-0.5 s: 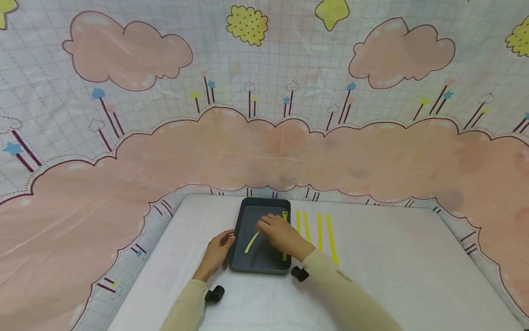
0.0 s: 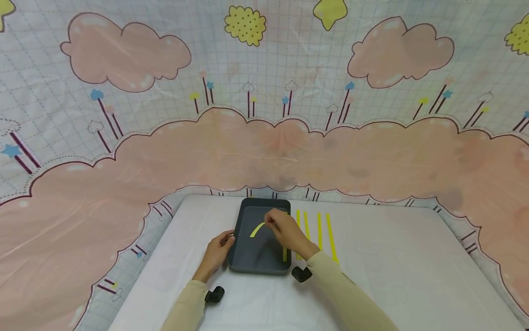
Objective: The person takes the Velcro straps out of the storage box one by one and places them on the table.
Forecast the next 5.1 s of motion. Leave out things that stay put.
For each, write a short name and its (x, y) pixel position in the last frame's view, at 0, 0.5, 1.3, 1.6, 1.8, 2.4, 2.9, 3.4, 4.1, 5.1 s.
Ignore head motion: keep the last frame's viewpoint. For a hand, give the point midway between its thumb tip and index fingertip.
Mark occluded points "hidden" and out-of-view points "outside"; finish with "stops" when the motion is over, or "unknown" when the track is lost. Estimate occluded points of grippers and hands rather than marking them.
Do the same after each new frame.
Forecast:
yellow Velcro strap: (264, 223) (274, 223) (283, 220) (287, 219) (290, 218) (301, 221) (312, 219) (323, 221) (337, 224) (337, 230)
right hand: (260, 225) (267, 217) (280, 215) (286, 216) (291, 217) (305, 220) (318, 223) (330, 223) (340, 226) (338, 232)

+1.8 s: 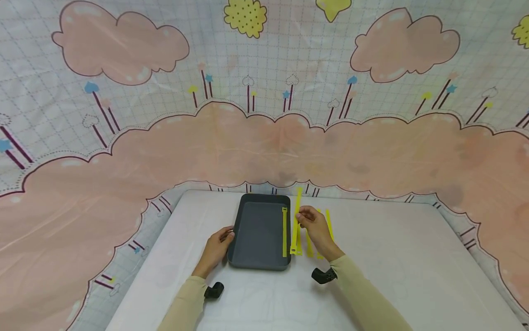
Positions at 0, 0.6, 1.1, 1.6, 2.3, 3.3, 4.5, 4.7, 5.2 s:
yellow Velcro strap: (296, 220) (308, 223) (320, 222) (331, 223) (344, 225) (342, 230) (343, 236) stops
right hand: (291, 213) (305, 217) (318, 219) (330, 220) (340, 223) (338, 228) (336, 225) (334, 222) (325, 220)

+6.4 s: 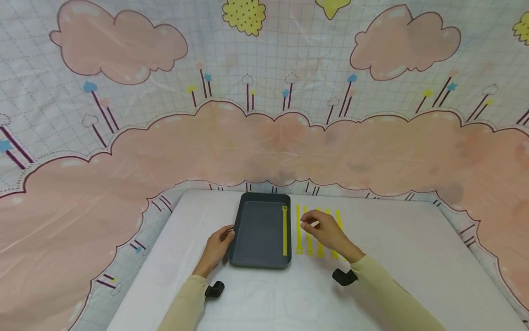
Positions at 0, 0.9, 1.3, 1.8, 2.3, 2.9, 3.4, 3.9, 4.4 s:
right hand: (296, 223) (276, 234) (271, 236) (267, 234) (269, 231) (270, 231) (271, 232) (269, 230) (269, 227)

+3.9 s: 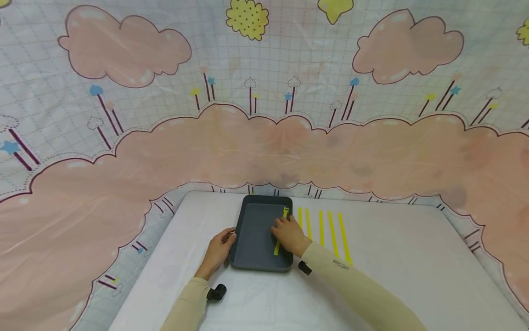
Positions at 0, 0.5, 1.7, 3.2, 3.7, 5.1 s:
yellow Velcro strap: (280, 232) (280, 231) (269, 232) (278, 222) (285, 218) (307, 227)
right hand: (271, 233) (271, 229) (266, 229) (273, 223) (279, 219) (302, 220)

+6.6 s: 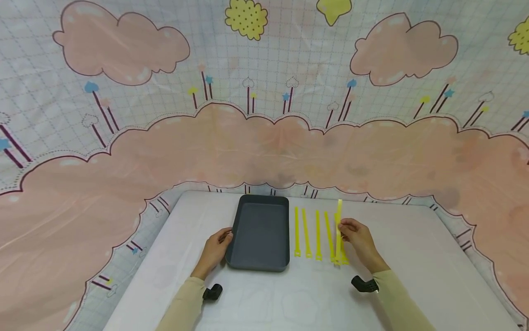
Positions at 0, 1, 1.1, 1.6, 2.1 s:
yellow Velcro strap: (338, 233) (352, 238) (353, 238) (353, 239) hidden
right hand: (333, 224) (346, 228) stops

